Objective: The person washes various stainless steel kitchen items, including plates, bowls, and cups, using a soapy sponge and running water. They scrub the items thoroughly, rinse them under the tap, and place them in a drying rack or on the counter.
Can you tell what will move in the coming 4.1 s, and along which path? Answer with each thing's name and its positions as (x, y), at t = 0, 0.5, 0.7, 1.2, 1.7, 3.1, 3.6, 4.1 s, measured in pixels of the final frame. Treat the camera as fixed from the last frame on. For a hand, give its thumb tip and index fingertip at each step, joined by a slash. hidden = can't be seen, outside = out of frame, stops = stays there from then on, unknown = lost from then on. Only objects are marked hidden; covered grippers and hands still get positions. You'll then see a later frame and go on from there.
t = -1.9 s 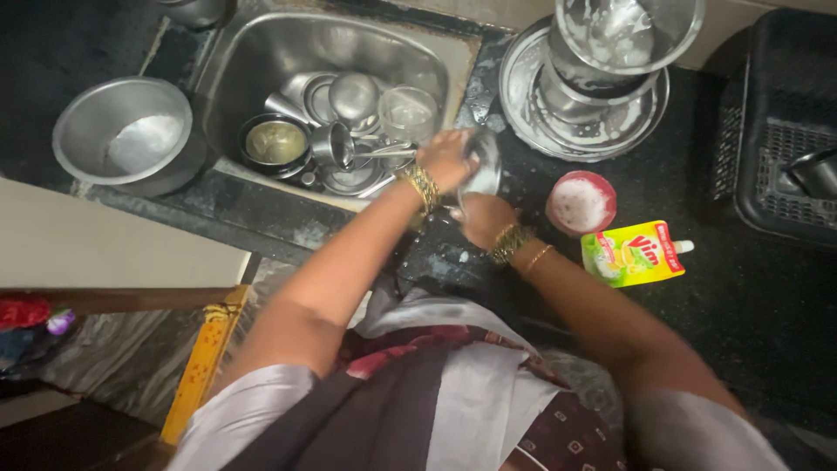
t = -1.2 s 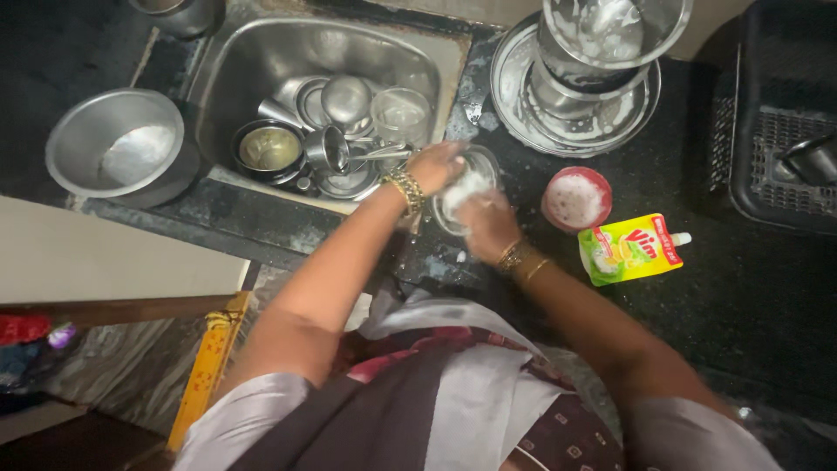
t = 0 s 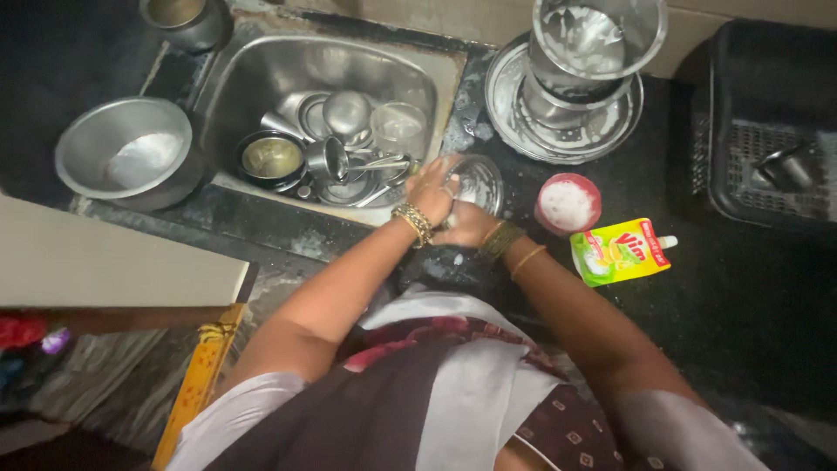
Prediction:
shallow steel bowl: (473, 187) (476, 221) (464, 192) (437, 151) (412, 118) (400, 109) (397, 135) (412, 166)
soapy sponge: (498, 190) (535, 185) (518, 145) (496, 106) (467, 54) (399, 133) (441, 110) (484, 168)
left hand: (454, 182)/(456, 159) (471, 228)/(462, 209) (454, 160)/(454, 160) (429, 137)/(438, 114) (442, 138)/(451, 134) (370, 90)/(404, 88) (402, 113)/(417, 110) (372, 114)/(393, 121)
right hand: (434, 238)/(431, 206) (544, 147)/(528, 154) (502, 159)/(505, 140) (424, 147)/(427, 109) (420, 163)/(442, 96) (388, 167)/(394, 143) (438, 138)/(453, 89) (460, 126)/(446, 125)

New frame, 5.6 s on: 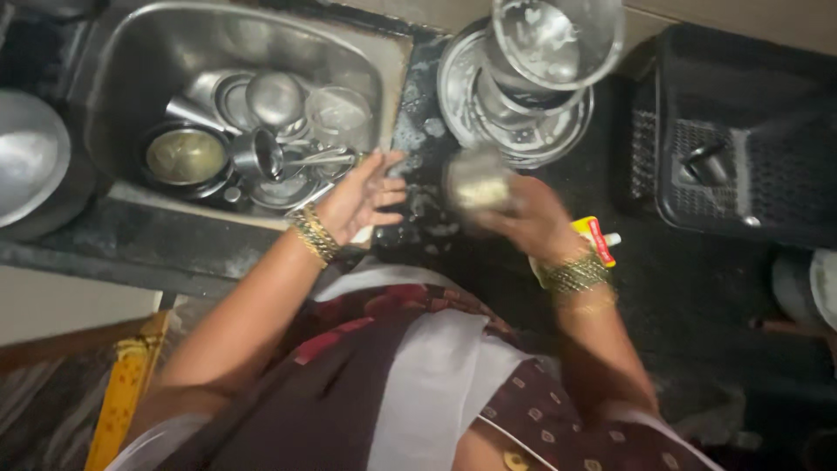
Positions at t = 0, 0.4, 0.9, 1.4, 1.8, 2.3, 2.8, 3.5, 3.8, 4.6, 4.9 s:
shallow steel bowl: (476, 183) (581, 191) (569, 176) (593, 170) stops
soapy sponge: (481, 192) (535, 187) (585, 181) (523, 216) (514, 211) (538, 188) (434, 196) hidden hidden hidden hidden
small flat-bottomed steel cup: (258, 156) (258, 156) (232, 150) (269, 183) (240, 159) (384, 194) (419, 201) (445, 188) (445, 184) (444, 194) (434, 191)
left hand: (373, 154)/(399, 160) (243, 165)/(260, 170) (267, 189)/(271, 173) (273, 187)/(283, 178) (220, 126)/(231, 132) (361, 188)/(368, 179) (405, 195)/(418, 172) (444, 171)/(446, 173) (444, 169)/(445, 168) (449, 170)/(448, 172) (446, 181)/(450, 166)
right hand: (480, 220)/(473, 192) (590, 202)/(599, 192) (561, 196)/(577, 182) (516, 231)/(533, 226) (512, 214)/(515, 205) (541, 185)/(541, 169) (439, 208)/(428, 196) (406, 226)/(399, 186) (407, 229)/(403, 205) (413, 234)/(417, 209) (418, 210)/(418, 200)

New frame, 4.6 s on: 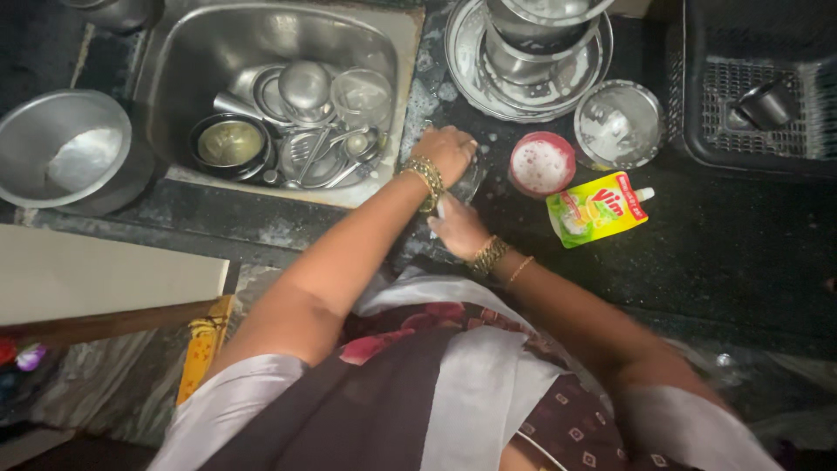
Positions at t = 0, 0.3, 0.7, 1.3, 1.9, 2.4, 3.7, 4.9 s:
soapy sponge: hidden hidden hidden (454, 169) (409, 156) (373, 159) hidden (578, 177)
small flat-bottomed steel cup: (467, 174) (456, 170) (450, 169) (439, 188) (426, 145) (398, 145) (421, 134) (640, 145)
left hand: (470, 147)/(470, 150) (468, 159)/(473, 143) (452, 160)/(453, 138) (439, 152)/(438, 147) (388, 78)/(431, 111) (332, 74)/(404, 96) (368, 98)/(386, 96) (324, 166)/(331, 181)
right hand: (434, 218)/(437, 191) (438, 192)/(438, 182) (428, 216)/(426, 192) (448, 199)/(435, 168) (400, 206)/(407, 137) (383, 198)/(380, 161) (463, 81)/(424, 64) (601, 181)/(615, 172)

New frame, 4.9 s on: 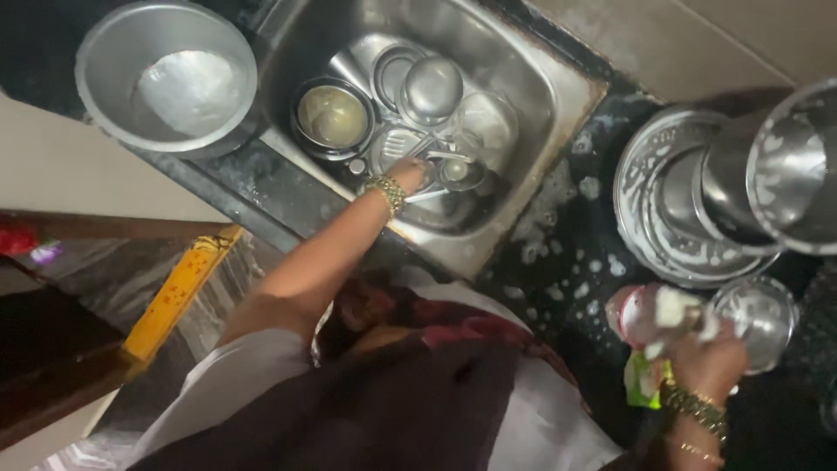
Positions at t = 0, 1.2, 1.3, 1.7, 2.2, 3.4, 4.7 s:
soapy sponge: (675, 310) (666, 313) (664, 310) (657, 301) (643, 283) hidden hidden
round-bottomed steel cup: (433, 89) (459, 91) (455, 97) (431, 127) (430, 164) (414, 189) (410, 167)
left hand: (432, 161)/(429, 177) (456, 106)/(455, 114) (457, 107)/(453, 111) (458, 161)/(451, 152) (442, 187)/(435, 175) (429, 212)/(425, 210) (425, 200)/(430, 187)
right hand: (691, 323)/(706, 322) (644, 323)/(648, 307) (645, 321)/(651, 303) (617, 225)/(633, 210) outside (448, 129)/(439, 117) (454, 152)/(448, 140)

